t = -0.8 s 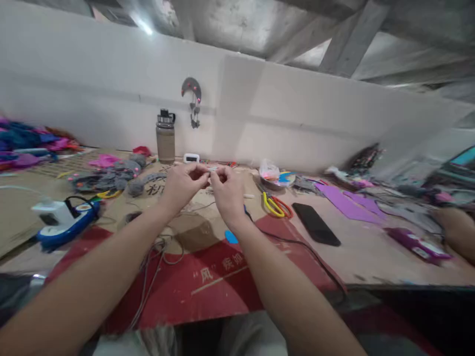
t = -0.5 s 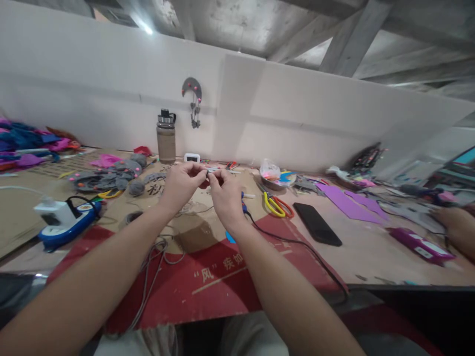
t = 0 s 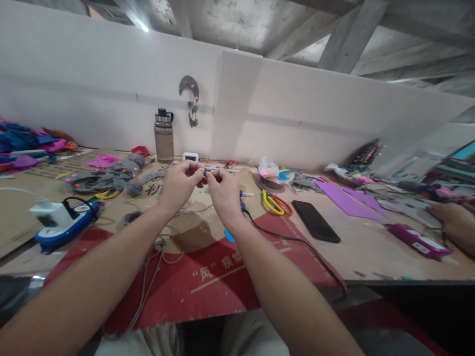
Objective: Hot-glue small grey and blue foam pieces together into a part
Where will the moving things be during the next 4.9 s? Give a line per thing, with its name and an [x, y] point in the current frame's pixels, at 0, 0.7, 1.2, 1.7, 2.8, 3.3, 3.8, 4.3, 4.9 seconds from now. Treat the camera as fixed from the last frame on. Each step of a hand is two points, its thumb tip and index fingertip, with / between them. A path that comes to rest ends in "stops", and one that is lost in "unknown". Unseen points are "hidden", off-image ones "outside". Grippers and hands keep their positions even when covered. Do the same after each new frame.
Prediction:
small blue foam piece wrapped in grey: [206, 174] [208, 175] [211, 179] [210, 182] [182, 154] [163, 140] [187, 153] [184, 154] [189, 155]
blue hot glue gun: [243, 204] [243, 204] [243, 204] [243, 204] [243, 204] [233, 197] [229, 194] [224, 163] [214, 168]
long grey yarn strand: [194, 210] [198, 209] [196, 208] [196, 209] [186, 202] [174, 200] [181, 205] stops
left hand: [205, 169]/[206, 172] [209, 172]/[210, 173] [213, 180]/[215, 179] [210, 177]/[213, 182] [180, 154]/[180, 155] [161, 141]/[162, 143] [184, 155]/[184, 156] [182, 156]/[181, 159] [187, 158]/[186, 161]
right hand: [208, 171]/[205, 178] [211, 172]/[212, 170] [215, 178]/[216, 180] [214, 179]/[215, 184] [200, 187]/[195, 191] [212, 186]/[207, 196] [232, 201]/[232, 198] [221, 180]/[220, 171] [214, 183]/[213, 176]

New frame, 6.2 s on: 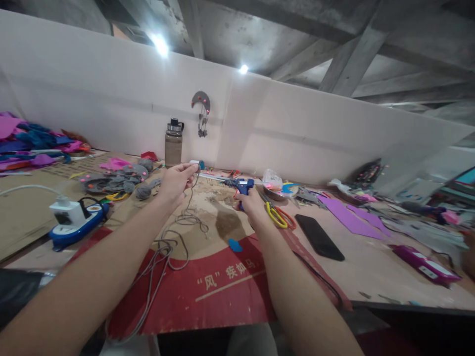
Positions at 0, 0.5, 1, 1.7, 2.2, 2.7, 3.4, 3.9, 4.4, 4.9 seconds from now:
small blue foam piece wrapped in grey: [202, 165] [209, 173] [215, 178] [216, 182] [217, 183] [217, 185] [220, 182] [219, 184] [219, 184] [218, 187]
blue hot glue gun: [238, 184] [244, 194] [250, 204] stops
long grey yarn strand: [188, 213] [192, 210] [200, 218] stops
left hand: [200, 166]/[197, 170] [207, 173]/[206, 173] [214, 177]/[213, 180] [216, 180]/[216, 182] [219, 181]/[216, 184] [219, 184]/[216, 186] [218, 181]/[218, 180] [219, 181]/[217, 184] stops

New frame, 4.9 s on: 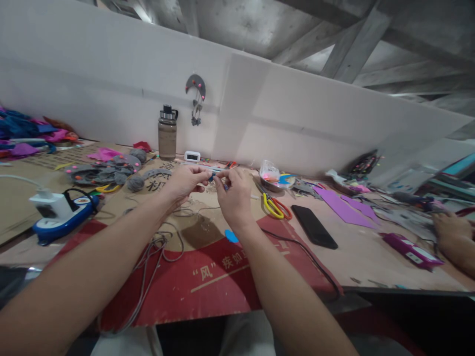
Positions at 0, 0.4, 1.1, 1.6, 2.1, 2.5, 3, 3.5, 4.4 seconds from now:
small blue foam piece wrapped in grey: [212, 178] [214, 178] [217, 180] [208, 170] [210, 171] [212, 179] [208, 180] [200, 166] [206, 173]
long grey yarn strand: [197, 211] [198, 211] [201, 211] [191, 209] [193, 210] [194, 211] [195, 213] [197, 209] [199, 201]
left hand: [215, 174]/[211, 178] [215, 178]/[213, 183] [215, 181]/[214, 185] [209, 172]/[207, 173] [205, 167]/[206, 168] [209, 169]/[210, 173] [211, 173]/[207, 177] [202, 166]/[200, 160] [206, 172]/[204, 171]
right hand: [218, 177]/[218, 179] [219, 177]/[217, 176] [220, 179]/[218, 181] [218, 180]/[214, 180] [214, 183]/[210, 187] [217, 182]/[213, 187] [214, 184]/[209, 187] [235, 179]/[233, 183] [206, 185]/[207, 185]

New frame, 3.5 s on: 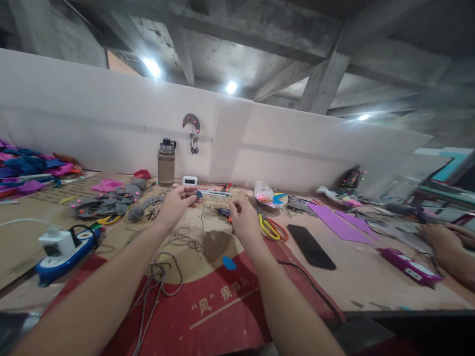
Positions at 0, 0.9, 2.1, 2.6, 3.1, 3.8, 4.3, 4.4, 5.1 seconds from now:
blue hot glue gun: [226, 213] [226, 213] [233, 191] [220, 191] [218, 194] [219, 194] [217, 196] [218, 196] [224, 192]
long grey yarn strand: [197, 237] [199, 229] stops
left hand: [201, 195]/[199, 189] [205, 200]/[203, 199] [195, 198]/[194, 194] [191, 191]/[189, 190] stops
right hand: [232, 205]/[230, 209] [205, 212]/[206, 211] [230, 209]/[230, 202] [220, 209]/[217, 203] [218, 210]/[215, 206] [218, 210]/[215, 205] [218, 211]/[214, 205] [218, 210]/[215, 203] [222, 208]/[221, 203]

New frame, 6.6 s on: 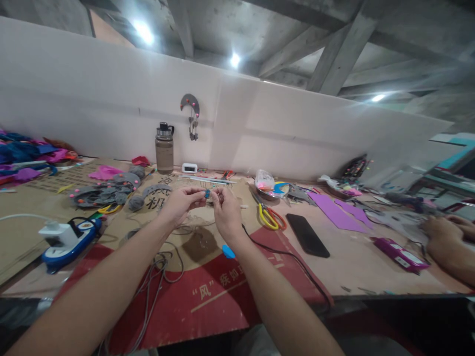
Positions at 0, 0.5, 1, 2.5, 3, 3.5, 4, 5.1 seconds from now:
small blue foam piece wrapped in grey: [208, 194] [206, 196] [207, 199] [208, 202] [209, 201] [197, 187] [142, 162] [208, 196]
long grey yarn strand: [195, 227] [195, 228] [194, 230] [197, 228] [197, 227] [193, 224] [185, 187] [198, 223]
left hand: [207, 194]/[207, 190] [209, 196]/[207, 196] [205, 200]/[207, 201] [209, 201]/[209, 203] [209, 200]/[208, 201] [198, 187]/[195, 186] [142, 165]/[135, 165] [208, 194]/[206, 194]
right hand: [214, 193]/[212, 194] [213, 193]/[212, 194] [212, 196]/[210, 197] [213, 201]/[211, 199] [215, 201]/[214, 200] [206, 207]/[202, 212] [215, 200]/[209, 204] [205, 202]/[212, 190]

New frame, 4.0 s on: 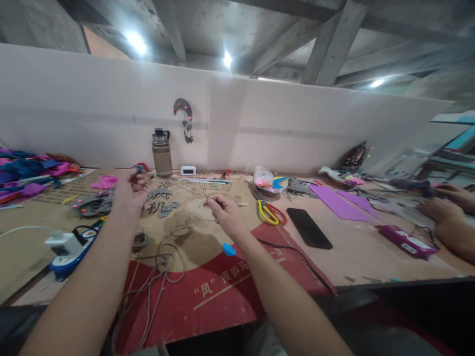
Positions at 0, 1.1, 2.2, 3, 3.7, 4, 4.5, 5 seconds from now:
small blue foam piece wrapped in grey: [139, 169] [205, 197] [208, 198] [210, 201] [210, 200] [202, 193] [197, 187] [193, 188]
blue hot glue gun: [231, 202] [231, 202] [231, 202] [231, 202] [231, 202] [231, 202] [231, 202] [223, 209]
long grey yarn strand: [181, 190] [196, 224] [198, 223] [198, 227] [197, 228] [193, 228] [187, 228] [195, 231]
left hand: [139, 171]/[132, 172] [204, 194]/[203, 195] [207, 198]/[208, 198] [211, 202]/[209, 198] [211, 201]/[210, 202] [203, 193]/[202, 194] [197, 187]/[197, 189] [195, 188]/[194, 189]
right hand: [210, 200]/[206, 205] [201, 203]/[209, 191] [209, 200]/[216, 198] [212, 200]/[210, 203] [215, 200]/[212, 201] [210, 205]/[205, 209] [204, 211]/[200, 218] [230, 198]/[230, 204]

